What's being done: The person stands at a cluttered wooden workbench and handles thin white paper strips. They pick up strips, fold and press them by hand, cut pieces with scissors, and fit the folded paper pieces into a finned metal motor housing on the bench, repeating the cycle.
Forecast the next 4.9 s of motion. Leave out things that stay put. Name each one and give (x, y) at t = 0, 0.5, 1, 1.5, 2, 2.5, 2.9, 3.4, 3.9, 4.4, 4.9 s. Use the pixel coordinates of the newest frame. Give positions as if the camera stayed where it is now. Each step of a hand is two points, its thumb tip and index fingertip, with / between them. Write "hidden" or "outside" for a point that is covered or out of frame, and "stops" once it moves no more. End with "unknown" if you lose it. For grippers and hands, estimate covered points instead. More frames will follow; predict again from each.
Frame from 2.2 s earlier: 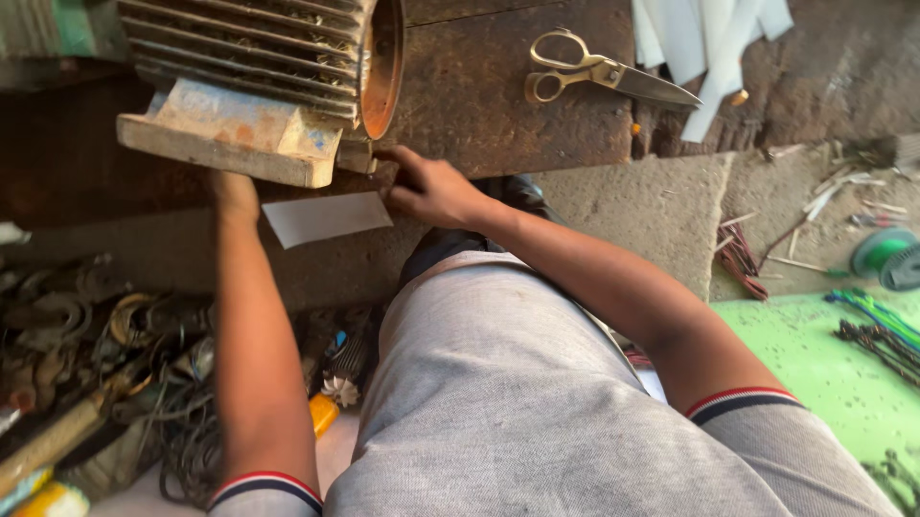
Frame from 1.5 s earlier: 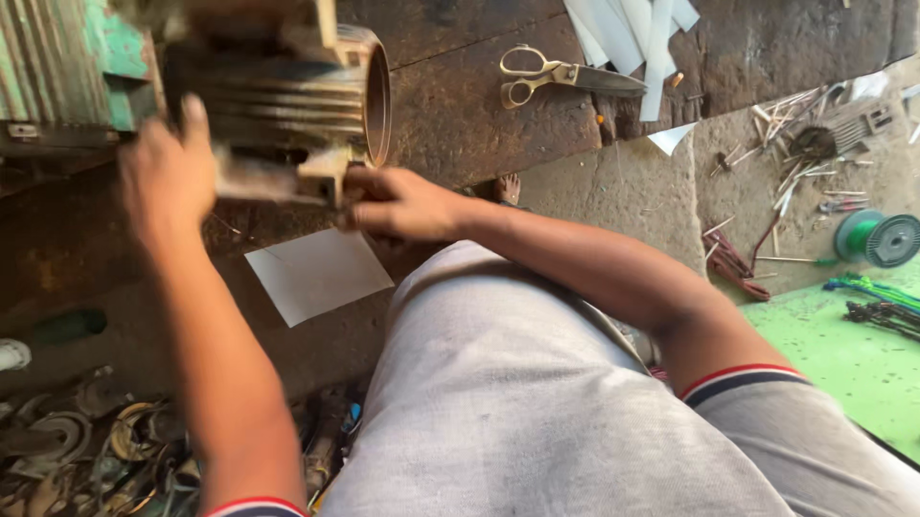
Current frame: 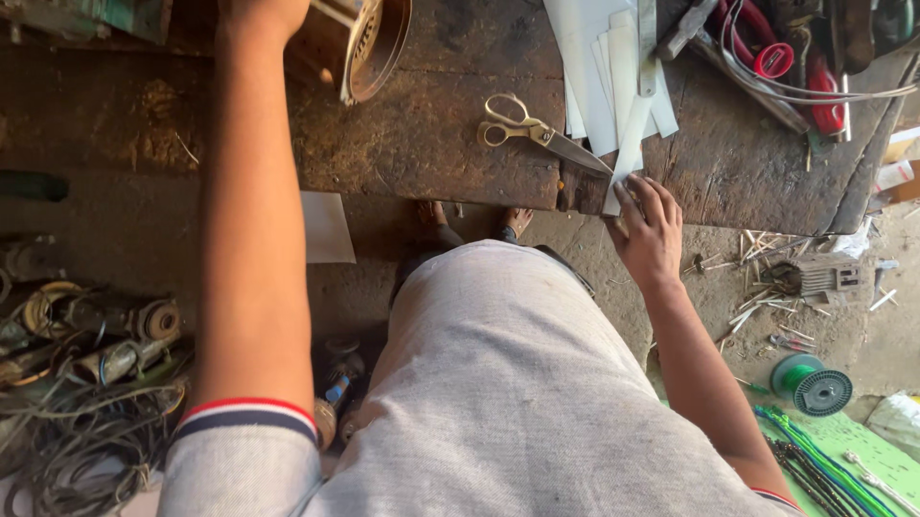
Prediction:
white paper strip: (630, 151) (629, 177) (504, 202) (295, 181) (327, 192) (363, 207) (429, 195) (488, 176) (444, 185) (397, 145) (380, 188)
right hand: (609, 217)/(618, 183) (655, 189)/(649, 178) (594, 176)/(590, 165) (381, 187)/(376, 169) (416, 170)/(420, 169) (448, 181)/(448, 166) (475, 184)/(470, 148) (519, 169)/(520, 142) (488, 183)/(492, 169) (470, 160)/(469, 153) (468, 179)/(462, 168)

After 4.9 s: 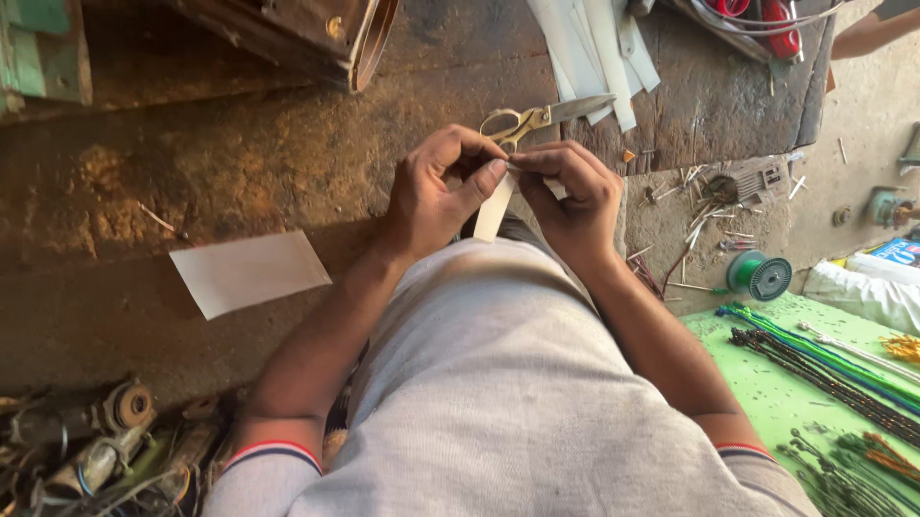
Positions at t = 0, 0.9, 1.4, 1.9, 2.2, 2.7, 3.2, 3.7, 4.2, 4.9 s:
brass-handled scissors: (540, 118) (530, 148) (542, 126) (541, 151) (556, 115) (577, 135) (549, 118) (537, 141) (547, 99) (559, 103)
white paper strip: (494, 205) (424, 110) (447, 106) (444, 107) (435, 127) (525, 147) (440, 114) (444, 110) (440, 106) (483, 108)
left hand: (504, 168)/(498, 161) (478, 149)/(480, 137) (488, 161)/(498, 132) (492, 159)/(495, 143) (499, 139)/(509, 132) (525, 135)/(512, 121) (508, 113)/(502, 117) (486, 163)/(497, 134) (491, 147)/(501, 136) (430, 107)/(430, 97)
right hand: (523, 170)/(520, 161) (533, 163)/(521, 124) (527, 120)/(529, 110) (527, 137)/(526, 122) (533, 112)/(532, 117) (532, 125)/(534, 116) (530, 114)/(548, 116) (521, 137)/(523, 124) (529, 94)/(548, 91) (452, 131)/(447, 85)

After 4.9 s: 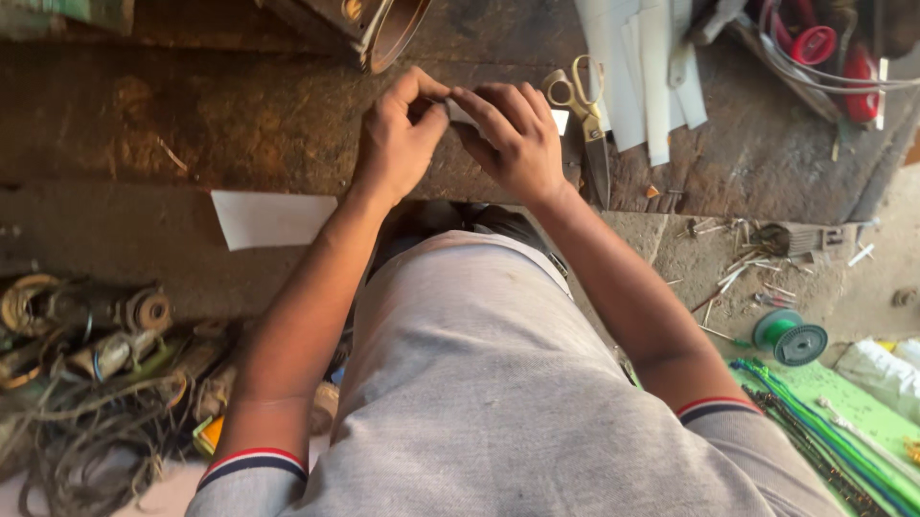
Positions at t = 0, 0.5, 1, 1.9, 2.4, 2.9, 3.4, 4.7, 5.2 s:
finned metal motor housing: (352, 24) (352, 24) (352, 24) (352, 24) (352, 24) outside outside outside (321, 50)
white paper strip: (496, 116) (444, 43) (471, 81) hidden hidden hidden hidden hidden hidden
left hand: (443, 104)/(445, 94) (364, 138)/(362, 126) (326, 140)/(326, 131) (286, 98)/(287, 88) outside outside (264, 34)/(255, 12) outside (198, 39)/(213, 24)
right hand: (461, 133)/(460, 86) (405, 8)/outside (393, 6)/outside (412, 31)/(417, 19) (400, 21)/outside outside outside outside (467, 185)/(461, 151)

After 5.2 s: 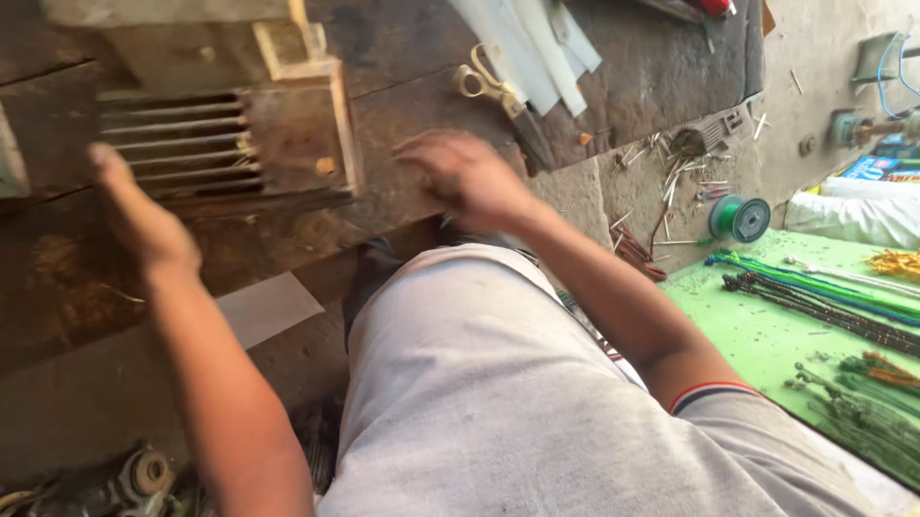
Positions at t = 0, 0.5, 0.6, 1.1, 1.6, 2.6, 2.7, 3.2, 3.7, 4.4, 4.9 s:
finned metal motor housing: (230, 122) (252, 151) stops
white paper strip: (553, 60) (553, 60) (553, 60) (545, 84) (562, 95) (526, 151) (530, 155) (491, 184) (457, 197) (446, 226) (437, 220)
left hand: (99, 159)/(105, 141) (153, 258)/(137, 248) (236, 268)/(235, 257) (440, 201)/(434, 194) (554, 164)/(540, 134) (515, 151)/(510, 133) (524, 157)/(517, 141) (489, 179)/(478, 165) (430, 208)/(426, 184) (461, 201)/(456, 190) (469, 210)/(459, 195)
right hand: (428, 190)/(410, 161) (562, 94)/(555, 70) (561, 86)/(557, 69) (554, 163)/(550, 129) (597, 103)/(596, 95) (530, 143)/(527, 133) (528, 138)/(529, 131) (500, 161)/(502, 157) (504, 161)/(504, 139) (486, 206)/(486, 196) (477, 197)/(480, 190)

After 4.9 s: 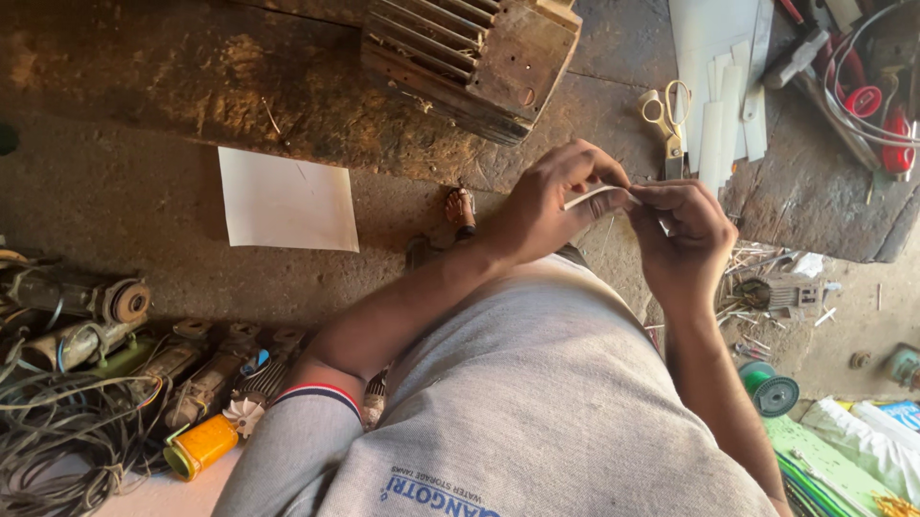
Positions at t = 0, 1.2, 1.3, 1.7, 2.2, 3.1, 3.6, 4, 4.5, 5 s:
brass-handled scissors: (673, 141) (638, 181) (651, 167) (659, 144) (664, 129) (686, 204) (652, 164) (644, 182) (664, 147) (691, 142)
white paper strip: (604, 191) (560, 138) (560, 140) (563, 140) (553, 134) (629, 200) (558, 124) (566, 134) (556, 129) (665, 124)
left hand: (623, 203)/(620, 187) (586, 187)/(597, 165) (589, 183)/(595, 162) (603, 167)/(615, 143) (623, 147)/(635, 136) (649, 147)/(645, 146) (619, 156)/(615, 156) (586, 183)/(606, 158) (602, 168)/(616, 161) (643, 101)/(663, 86)
right hand: (631, 199)/(639, 193) (630, 169)/(628, 153) (635, 143)/(639, 137) (633, 132)/(646, 127) (649, 110)/(652, 107) (653, 170)/(663, 161) (641, 154)/(653, 149) (623, 176)/(632, 162) (652, 135)/(669, 128) (639, 130)/(674, 91)

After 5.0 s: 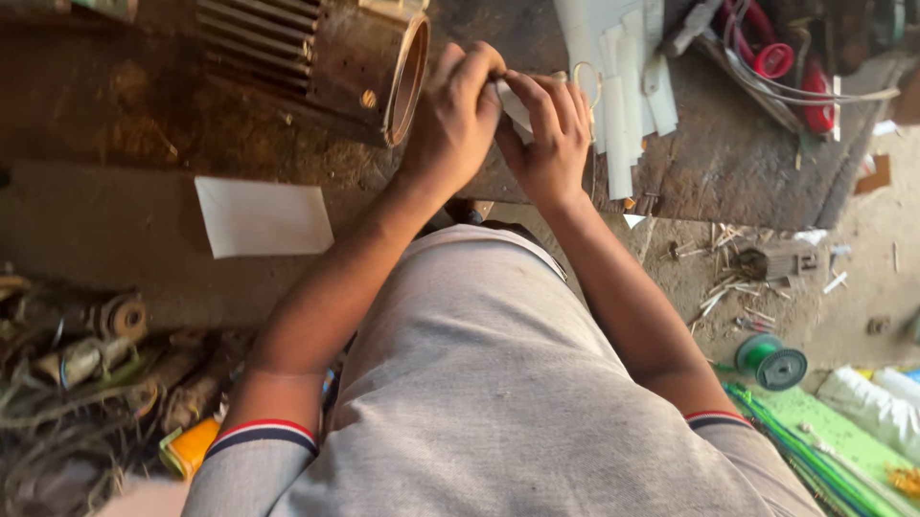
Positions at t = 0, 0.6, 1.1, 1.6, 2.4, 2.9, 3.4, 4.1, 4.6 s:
finned metal motor housing: (316, 60) (339, 92) (340, 95) (339, 97) (345, 92) (345, 92) (386, 56) (429, 50) (434, 44)
white paper strip: (513, 108) (479, 104) (477, 89) (434, 83) (419, 78) hidden hidden hidden hidden
left hand: (486, 86)/(496, 69) (357, 84)/(314, 47) (359, 90)/(321, 51) (362, 90)/(320, 48) (321, 127)/(292, 96) (250, 163)/(236, 148) (207, 70)/(195, 51) (291, 26)/(295, 21) (308, 29)/(293, 22)
right hand: (497, 115)/(512, 73) (410, 88)/(407, 61) (402, 86)/(399, 62) (417, 93)/(416, 66) (424, 86)/(425, 76) (410, 90)/(405, 70) (474, 101)/(476, 90) (492, 114)/(504, 102) (497, 117)/(504, 109)

